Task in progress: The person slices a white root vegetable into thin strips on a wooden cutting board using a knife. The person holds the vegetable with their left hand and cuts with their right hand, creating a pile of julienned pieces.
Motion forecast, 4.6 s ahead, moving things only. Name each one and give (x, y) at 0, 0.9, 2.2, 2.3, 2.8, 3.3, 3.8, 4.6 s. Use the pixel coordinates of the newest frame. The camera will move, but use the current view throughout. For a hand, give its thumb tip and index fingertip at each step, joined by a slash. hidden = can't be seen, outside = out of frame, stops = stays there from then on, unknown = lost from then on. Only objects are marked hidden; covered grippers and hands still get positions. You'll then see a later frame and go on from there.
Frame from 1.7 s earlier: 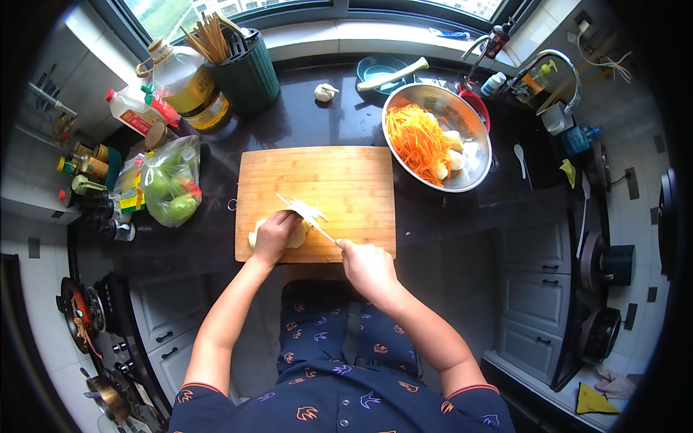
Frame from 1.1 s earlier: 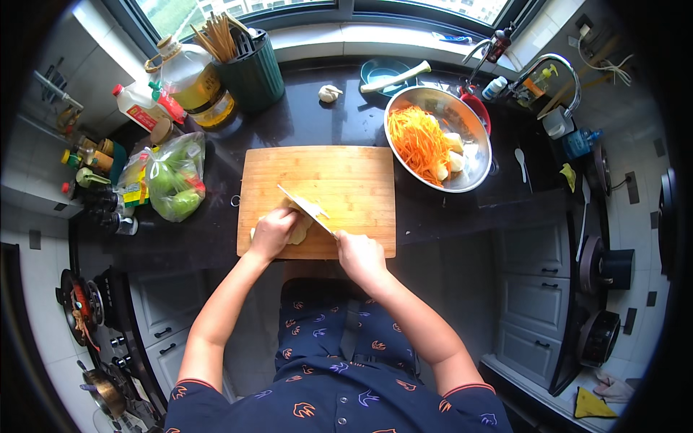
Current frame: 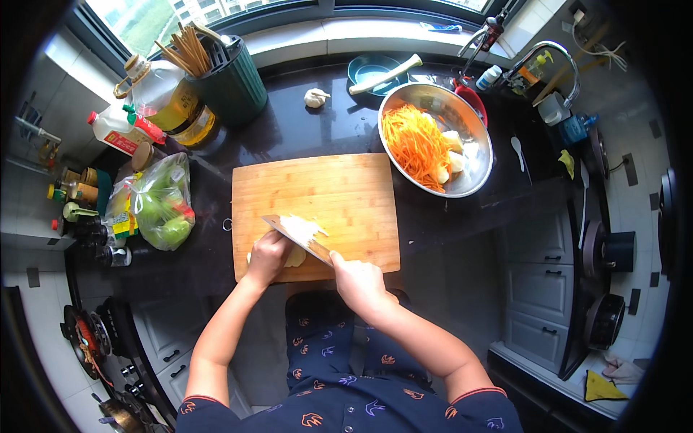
left hand: (289, 242)/(293, 236) (299, 253)/(300, 242) (291, 248)/(297, 239) stops

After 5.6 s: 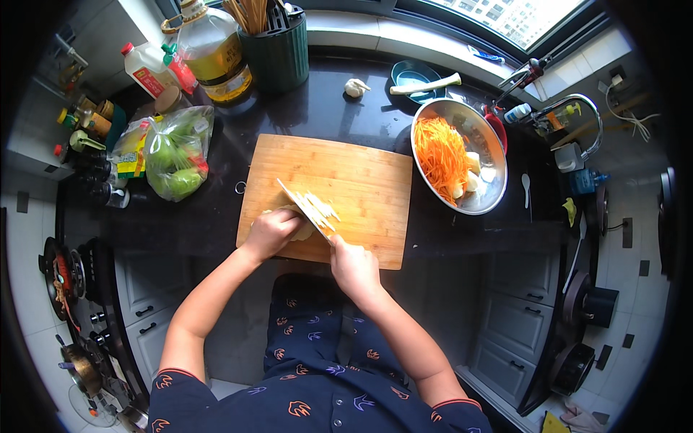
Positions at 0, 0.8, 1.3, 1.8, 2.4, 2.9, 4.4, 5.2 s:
steel kitchen knife: (305, 211) (309, 225) (306, 221) (308, 220) (309, 212) (304, 218) (311, 217) (311, 214)
right hand: (336, 249)/(334, 244) (341, 263)/(340, 255) (338, 261)/(337, 250) (339, 261)/(338, 252) (337, 251)/(335, 244) stops

